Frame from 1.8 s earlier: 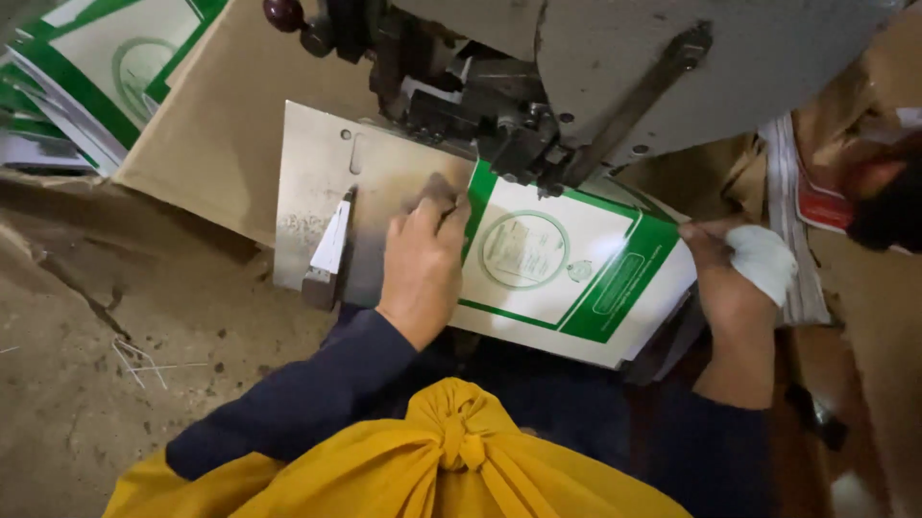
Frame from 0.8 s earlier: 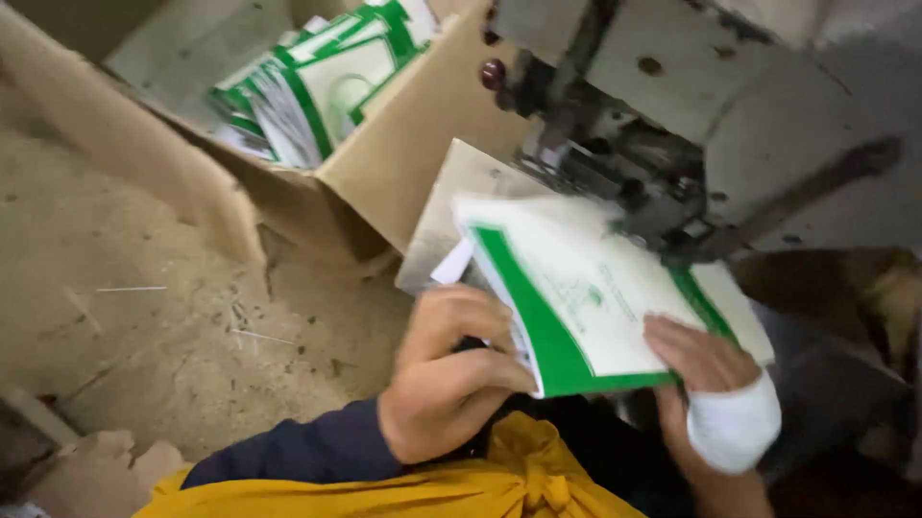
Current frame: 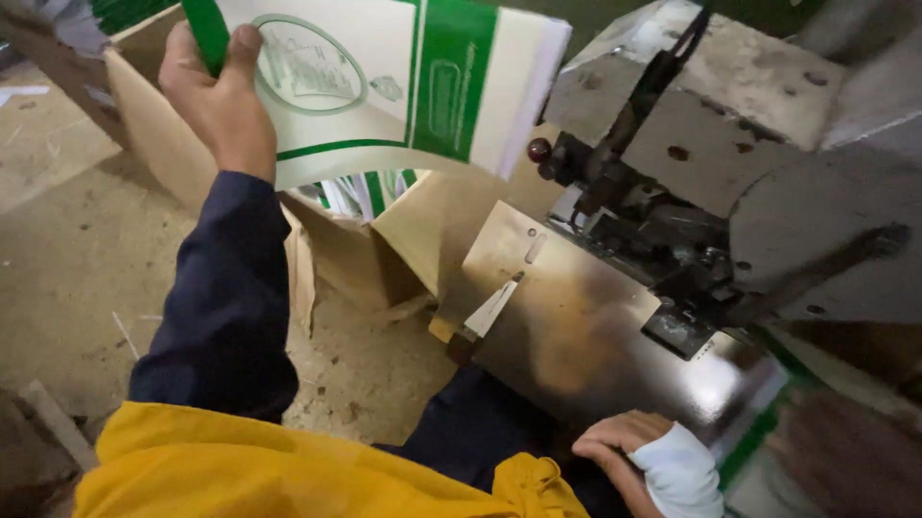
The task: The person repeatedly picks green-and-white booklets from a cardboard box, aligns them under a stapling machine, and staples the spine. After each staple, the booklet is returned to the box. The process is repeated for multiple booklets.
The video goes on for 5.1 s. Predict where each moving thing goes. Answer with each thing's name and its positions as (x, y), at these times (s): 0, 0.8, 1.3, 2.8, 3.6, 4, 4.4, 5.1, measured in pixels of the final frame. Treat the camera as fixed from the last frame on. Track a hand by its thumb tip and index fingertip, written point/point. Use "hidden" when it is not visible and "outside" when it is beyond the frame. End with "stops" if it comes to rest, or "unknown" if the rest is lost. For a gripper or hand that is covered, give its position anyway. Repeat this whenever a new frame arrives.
green-and-white booklet: (382, 86) (407, 132) (408, 153) (408, 153) (408, 153) (408, 153) (408, 153) hidden
green-and-white booklet: (800, 432) (800, 432) (761, 429) (621, 338) (707, 395) (670, 356) (517, 356) (398, 138)
left hand: (247, 30)/(230, 50) (390, 171)/(369, 141) (633, 327)/(654, 311) (549, 260)/(561, 234) (620, 327)/(627, 291) (574, 401)/(576, 394) (412, 300)/(423, 292) (354, 152)/(325, 139)
right hand: (586, 438)/(581, 440) (621, 455)/(612, 451) outside (759, 348)/(761, 342) (754, 343)/(751, 329) (697, 428)/(689, 381) (632, 411)/(639, 427) (609, 451)/(601, 453)

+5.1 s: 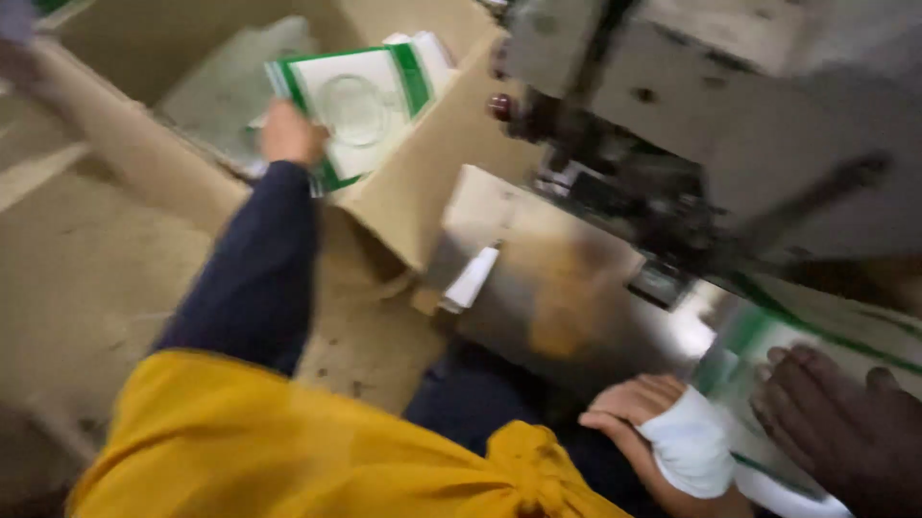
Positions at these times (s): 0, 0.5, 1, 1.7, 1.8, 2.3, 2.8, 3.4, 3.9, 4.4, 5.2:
green-and-white booklet: (807, 381) (737, 371) (741, 371) (600, 300) (603, 301) (614, 303) (692, 352) (567, 323) (290, 46) (379, 130) (379, 130)
green-and-white booklet: hidden hidden hidden hidden hidden hidden hidden hidden hidden (902, 363) (765, 388)
left hand: (315, 127)/(282, 116) (613, 278)/(625, 260) (665, 279)/(671, 274) (507, 213)/(528, 195) (512, 214)/(537, 196) (542, 229)/(541, 212) (609, 277)/(599, 247) (446, 291)/(470, 286) (215, 36)/(194, 32) (392, 152)/(365, 113) (681, 293)/(676, 278)
right hand: (591, 410)/(585, 413) (871, 402)/(873, 379) (904, 374)/(902, 366) (743, 297)/(738, 281) (745, 294)/(740, 280) (747, 289)/(743, 282) (742, 295)/(749, 280) (636, 359)/(648, 321) (612, 362)/(641, 298) (636, 431)/(635, 391) (892, 400)/outside

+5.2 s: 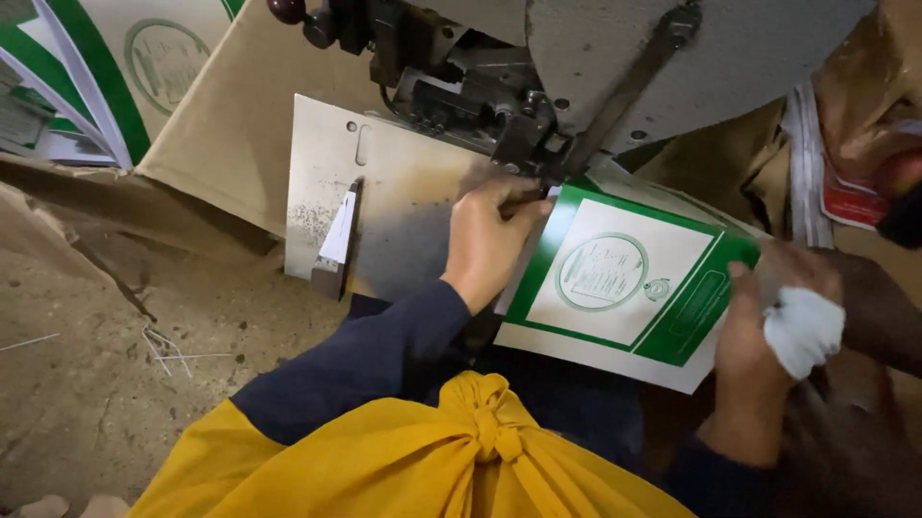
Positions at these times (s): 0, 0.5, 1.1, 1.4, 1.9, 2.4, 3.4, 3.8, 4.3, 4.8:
green-and-white booklet: (627, 285) (637, 282) (628, 281) (628, 277) (636, 276) (630, 282) (639, 279) (631, 279) (646, 275) (639, 275)
left hand: (545, 205)/(541, 191) (557, 234)/(561, 212) (557, 211)/(565, 197) (551, 209)/(559, 195) (559, 206)/(565, 196) stops
right hand: (736, 268)/(762, 244) (755, 264)/(784, 242) (735, 243)/(734, 224) (638, 215)/(637, 206) (798, 235)/(795, 229) (787, 258)/(784, 253) (788, 252)/(808, 243) (776, 259)/(798, 244) (631, 216)/(633, 196) (622, 220)/(618, 202)

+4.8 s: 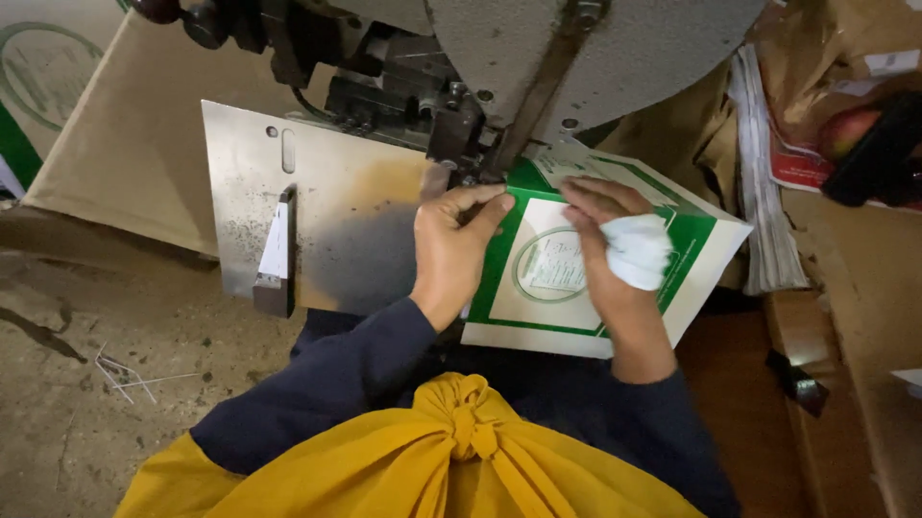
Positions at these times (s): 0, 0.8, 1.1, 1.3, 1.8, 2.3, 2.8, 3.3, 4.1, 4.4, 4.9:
green-and-white booklet: (588, 266) (551, 261) (420, 236) (410, 237) (419, 233) (425, 234) (516, 255) (501, 259) outside outside (27, 66)
green-and-white booklet: hidden hidden hidden hidden hidden hidden hidden hidden (605, 359) (605, 359) (613, 275)
left hand: (510, 197)/(507, 183) (443, 191)/(443, 182) (288, 147)/(290, 123) (273, 148)/(299, 126) (298, 157)/(315, 124) (310, 154)/(294, 135) (423, 210)/(422, 157) (410, 283)/(396, 271) unknown
right hand: (571, 207)/(565, 189) (698, 226)/(696, 208) (582, 199)/(574, 189) (568, 192)/(562, 185) (580, 194)/(570, 191) (576, 186)/(574, 181) (557, 182)/(559, 176) (519, 258)/(529, 192) (414, 323)/(415, 327) (408, 348)/(418, 348) (626, 269)/(616, 260)

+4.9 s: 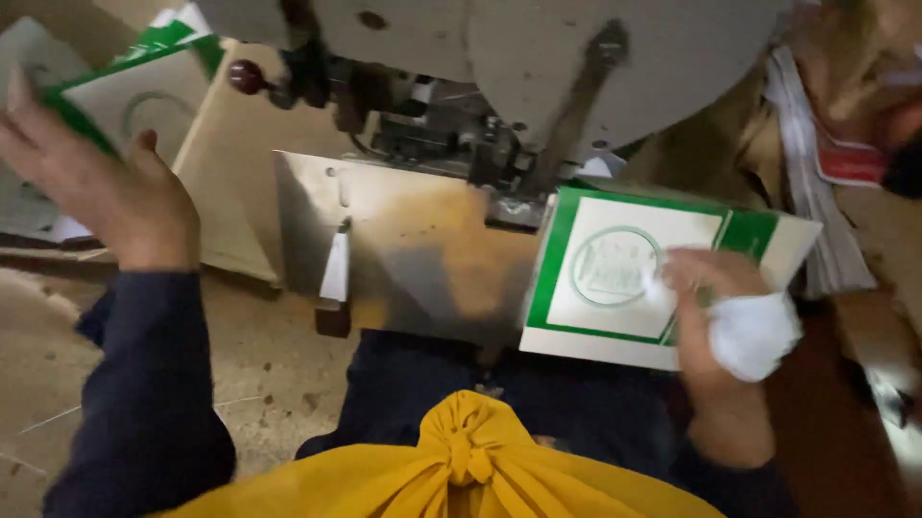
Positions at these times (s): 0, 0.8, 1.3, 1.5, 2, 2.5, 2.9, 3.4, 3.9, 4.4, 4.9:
green-and-white booklet: (648, 281) (641, 278) (629, 276) (618, 277) (528, 267) (484, 263) (449, 256) (463, 255) (554, 267) (535, 272) (298, 405)
left hand: (171, 140)/(60, 77) (544, 221)/(519, 213) (533, 223)/(519, 207) (522, 232)/(516, 202) (424, 211)/(425, 174) (381, 200)/(379, 181) (347, 181)/(351, 159) (372, 196)/(353, 169) (462, 227)/(453, 195) (474, 268)/(453, 254) (165, 443)/(211, 406)
right hand: (662, 275)/(652, 267) (786, 225)/(788, 214) (779, 234)/(781, 218) (770, 232)/(772, 217) (679, 214)/(673, 200) (637, 218)/(637, 201) (606, 205)/(603, 196) (596, 197)/(595, 192) (586, 198)/(587, 190) (554, 270)/(563, 216) (448, 353)/(449, 332)

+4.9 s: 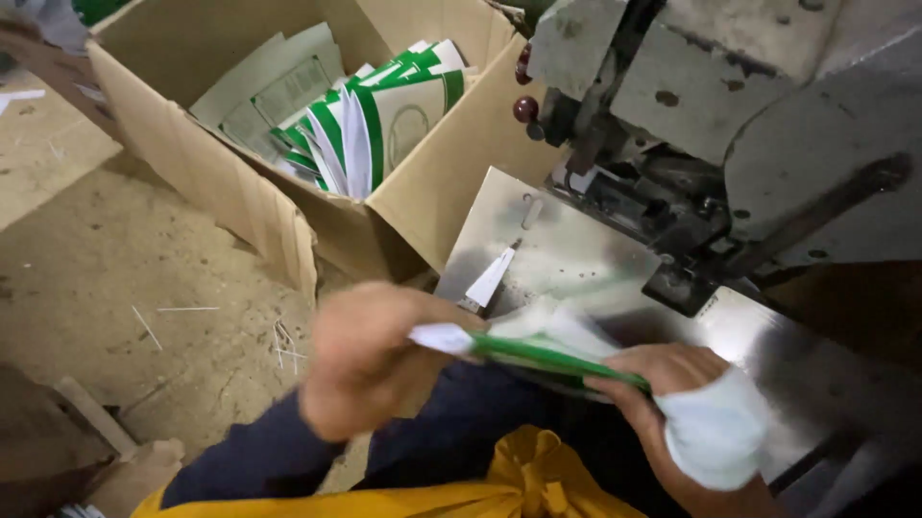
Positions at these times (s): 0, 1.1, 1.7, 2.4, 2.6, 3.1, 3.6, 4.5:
green-and-white booklet: (547, 353) (400, 92) (446, 120) stops
green-and-white booklet: hidden (862, 418) (793, 413) (829, 410) (853, 412) (835, 406) (786, 382) (799, 382)
left hand: (448, 338)/(469, 329) (356, 50)/(341, 28) (663, 321)/(700, 300) (734, 327)/(739, 300) (750, 324)/(731, 302) (748, 328)/(725, 342) (700, 308)/(696, 306) (694, 298)/(694, 295)
right hand: (604, 381)/(608, 364) (715, 431)/(712, 425) outside outside outside outside outside outside

